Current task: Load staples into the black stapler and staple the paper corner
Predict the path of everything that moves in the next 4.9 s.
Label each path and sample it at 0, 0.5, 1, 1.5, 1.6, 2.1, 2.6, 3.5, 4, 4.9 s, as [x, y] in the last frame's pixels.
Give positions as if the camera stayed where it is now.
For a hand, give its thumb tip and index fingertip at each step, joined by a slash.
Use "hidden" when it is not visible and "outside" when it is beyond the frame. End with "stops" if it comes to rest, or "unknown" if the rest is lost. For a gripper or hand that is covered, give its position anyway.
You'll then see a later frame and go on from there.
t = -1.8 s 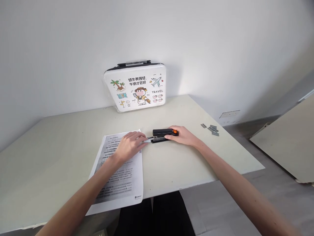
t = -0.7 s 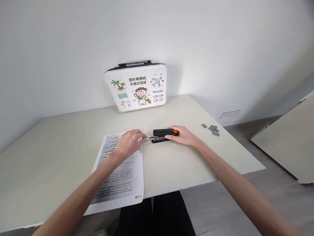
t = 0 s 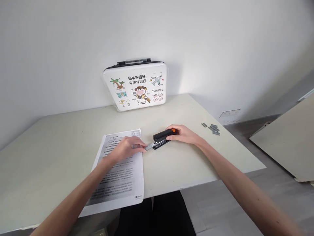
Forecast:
black stapler with orange button: [164, 137] [164, 138] [164, 139] [163, 140] [164, 140] [164, 139] [161, 142] [159, 145] [160, 145] [162, 144]
printed paper sheets: [118, 170] [118, 170] [118, 170] [124, 168] [127, 167] [135, 169] stops
left hand: [148, 150]/[147, 149] [157, 143]/[152, 143] [132, 131]/[130, 131] [132, 131]/[129, 129] [133, 130]/[130, 129] [138, 131]/[137, 128] [155, 155]/[154, 138] stops
right hand: [167, 139]/[165, 134] [166, 140]/[165, 135] [165, 141]/[164, 136] [165, 141]/[164, 136] [165, 141]/[164, 136] [165, 141]/[165, 137] [157, 128]/[156, 131] [147, 134]/[147, 136] [149, 134]/[148, 136] [150, 136]/[147, 133]

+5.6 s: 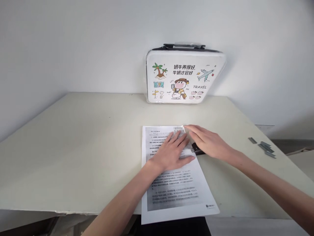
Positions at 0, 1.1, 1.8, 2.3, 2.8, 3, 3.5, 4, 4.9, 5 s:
black stapler with orange button: [199, 148] [206, 142] [212, 151] [216, 154] [234, 152] [235, 149] [227, 144] [176, 127] stops
printed paper sheets: [172, 172] [163, 162] [161, 167] [163, 166] [195, 140] [216, 137] [225, 139] stops
left hand: [196, 159]/[191, 138] [183, 145]/[185, 136] [173, 151]/[176, 139] [150, 183]/[151, 154] [192, 152]/[187, 133] [215, 150]/[206, 132] [183, 126]/[184, 122] [159, 112]/[160, 117] [156, 111]/[160, 116] [153, 110]/[157, 114]
right hand: [191, 133]/[183, 129] [206, 145]/[206, 138] [215, 156]/[214, 151] [219, 159]/[217, 156] [236, 160]/[241, 151] [240, 159]/[242, 150] [230, 150]/[229, 145] [180, 130]/[179, 126] [188, 122]/[180, 126] [188, 122]/[180, 126]

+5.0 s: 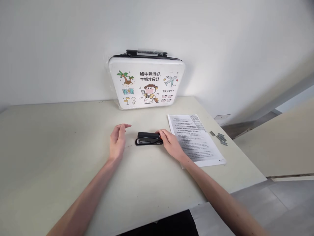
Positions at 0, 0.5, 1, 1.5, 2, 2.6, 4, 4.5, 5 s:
black stapler with orange button: [149, 138] [149, 138] [150, 139] [149, 138] [152, 136] [154, 134] [122, 122] [111, 126] [111, 123]
single staple strip: hidden hidden hidden hidden [130, 137] hidden [133, 131] [130, 131] [127, 129]
left hand: [124, 125]/[130, 127] [115, 123]/[122, 125] [122, 123]/[129, 127] [127, 131]/[135, 129] [126, 130]/[132, 129] [132, 129]/[143, 127] [132, 132]/[137, 130] [131, 131]/[132, 132] [128, 129]/[127, 139]
right hand: [161, 131]/[155, 135] [161, 132]/[157, 134] [153, 142]/[154, 139] [159, 141]/[151, 145] [163, 139]/[155, 142] [164, 139]/[158, 137] [123, 125]/[124, 120] [112, 128]/[113, 123] [129, 120]/[129, 119]

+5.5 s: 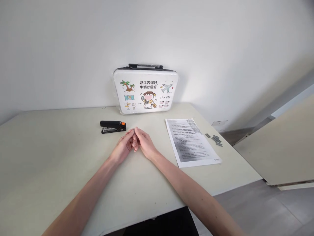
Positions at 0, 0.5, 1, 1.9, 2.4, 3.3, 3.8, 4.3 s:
left hand: [136, 130]/[135, 141] [144, 138]/[144, 146] [147, 140]/[144, 147] [149, 141]/[146, 148] [153, 144]/[149, 150] stops
right hand: [136, 128]/[132, 138] [174, 128]/[171, 131] [211, 136]/[212, 139] [199, 154]/[196, 144] [199, 151]/[199, 142] [197, 153]/[197, 145] stops

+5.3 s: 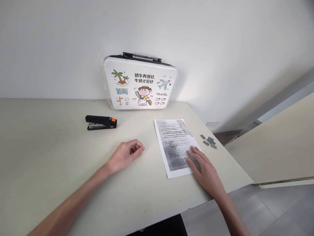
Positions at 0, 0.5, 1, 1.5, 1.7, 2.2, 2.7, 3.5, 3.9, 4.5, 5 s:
printed paper sheets: [178, 147] [178, 147] [156, 166] [107, 185] [103, 186] [97, 188] stops
pile of staple strips: [210, 142] [210, 142] [210, 142] [210, 142] [210, 142] [210, 142] [173, 127] [122, 129] [121, 129] [122, 132] [121, 132]
left hand: [146, 148]/[141, 154] [145, 149]/[141, 154] [143, 144]/[141, 147] [139, 154]/[140, 142] [137, 156]/[137, 139] [128, 159]/[129, 142] [130, 160]/[132, 145] [129, 159]/[132, 145] stops
right hand: [188, 161]/[186, 152] [189, 160]/[187, 153] [172, 179]/[168, 169] [114, 208]/[119, 190] [110, 218]/[109, 199] [202, 147]/[216, 139] [167, 126]/[169, 123] [122, 117]/[119, 120] stops

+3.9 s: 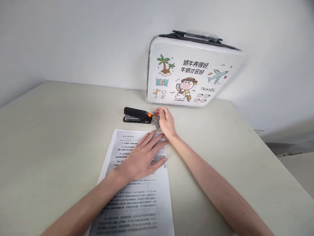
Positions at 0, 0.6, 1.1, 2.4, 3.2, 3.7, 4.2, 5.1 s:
black stapler with orange button: [138, 115] [138, 115] [138, 115] [138, 115] [139, 114] [203, 128] [221, 148] [218, 150]
left hand: [167, 160]/[169, 143] [166, 159]/[168, 144] [165, 158]/[167, 143] [169, 157]/[173, 147] [134, 112]/[131, 107] [193, 127]/[189, 118] [209, 145]/[206, 139] [197, 156]/[196, 142]
right hand: [161, 108]/[156, 111] [162, 107]/[156, 113] [163, 107]/[157, 112] [206, 127]/[197, 131] [205, 127]/[198, 131] [225, 122]/[203, 125] [232, 122]/[213, 126] [218, 127]/[205, 132]

